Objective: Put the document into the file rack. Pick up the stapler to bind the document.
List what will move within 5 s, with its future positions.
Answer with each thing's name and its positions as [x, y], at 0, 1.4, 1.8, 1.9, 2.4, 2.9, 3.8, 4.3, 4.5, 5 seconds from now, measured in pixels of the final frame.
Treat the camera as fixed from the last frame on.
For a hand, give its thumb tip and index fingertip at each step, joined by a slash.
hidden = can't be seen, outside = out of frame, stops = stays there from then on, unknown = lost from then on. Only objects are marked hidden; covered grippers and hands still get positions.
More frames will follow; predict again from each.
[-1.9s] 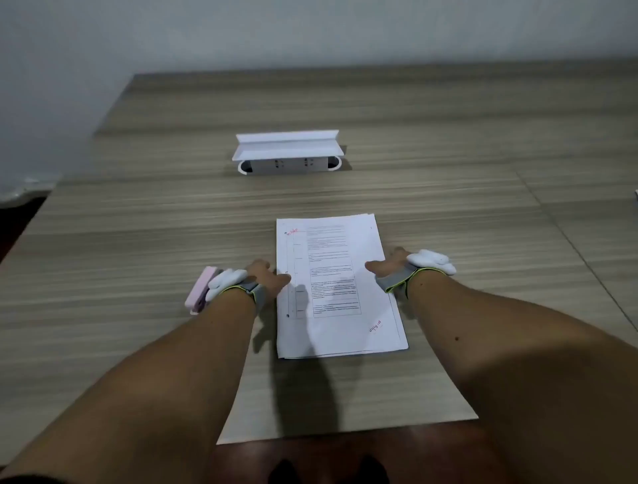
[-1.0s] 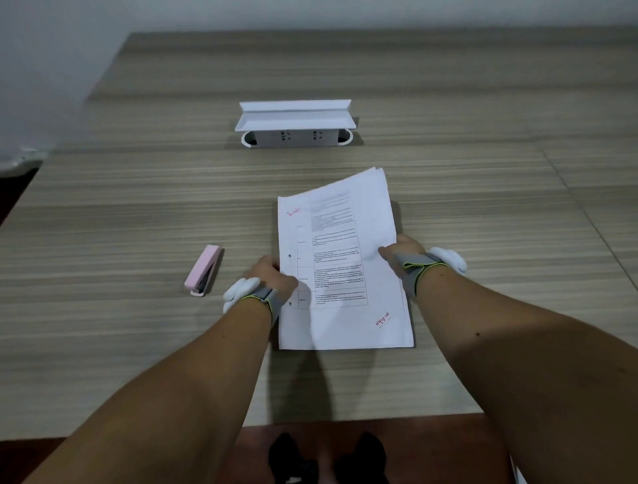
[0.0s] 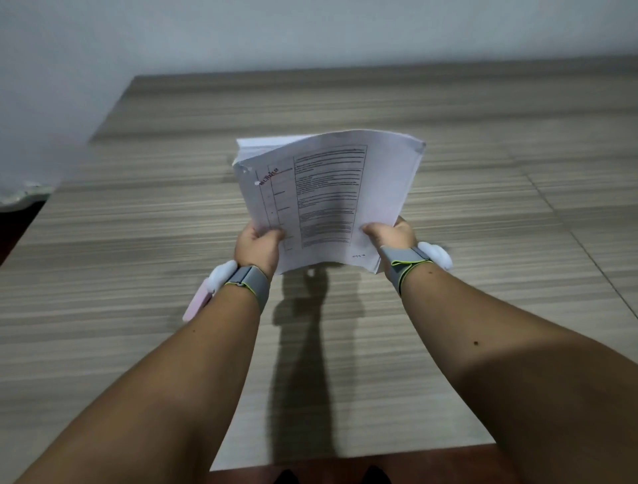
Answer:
white printed paper document: [327, 203] [334, 210] [339, 209] [338, 216] [343, 233] [336, 237] [334, 245] [333, 248] stops
pink stapler: [198, 300] [198, 300] [198, 300] [198, 300] [198, 300] [198, 300] [207, 295] [215, 254] [216, 202] [213, 127]
left hand: [281, 229]/[279, 218] [278, 215]/[282, 205] [274, 185]/[283, 187] [276, 186]/[286, 190] [282, 202]/[290, 206] [275, 211]/[283, 213] [214, 296]/[204, 298] [220, 236]/[218, 260] [221, 181]/[218, 195] [189, 96]/[206, 113]
right hand: [363, 226]/[369, 220] [373, 230]/[375, 226] [382, 204]/[402, 187] [391, 168]/[438, 134] [332, 125]/[316, 129] [323, 144]/[316, 148] [326, 152]/[318, 157] stops

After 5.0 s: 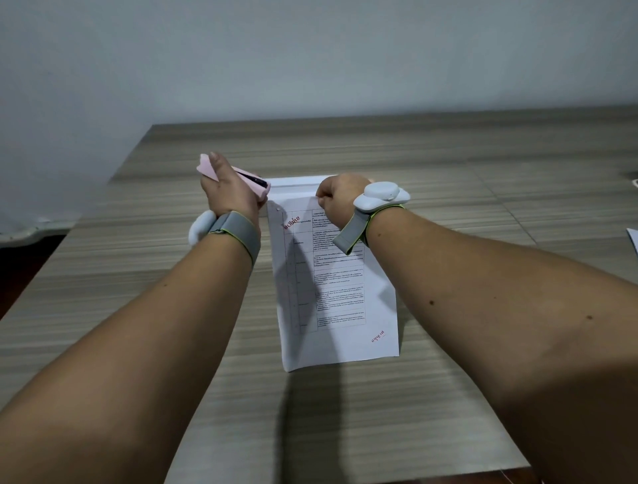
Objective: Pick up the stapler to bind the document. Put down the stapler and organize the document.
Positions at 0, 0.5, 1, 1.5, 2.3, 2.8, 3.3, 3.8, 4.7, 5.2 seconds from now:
white printed paper document: [334, 281] [334, 281] [332, 279] [329, 282] [336, 285] [336, 286] [339, 283] [336, 280] [332, 255] [332, 288]
pink stapler: [234, 177] [244, 199] [246, 189] [245, 184] [240, 278] [246, 315] [247, 325] stops
left hand: [213, 151]/[224, 162] [233, 175]/[237, 184] [237, 163]/[246, 181] [253, 170]/[250, 186] [243, 271]/[238, 277] [250, 312]/[241, 317] [274, 258]/[282, 254] [289, 256]/[295, 253] [280, 243]/[284, 242] [287, 299]/[288, 300]
right hand: [325, 198]/[315, 199] [326, 198]/[315, 199] [324, 198]/[315, 200] [317, 200]/[310, 202] [327, 203]/[319, 204] [329, 204]/[319, 203] [331, 201]/[322, 203] [333, 201]/[325, 202] [381, 250]/[378, 245] [375, 283]/[370, 270]

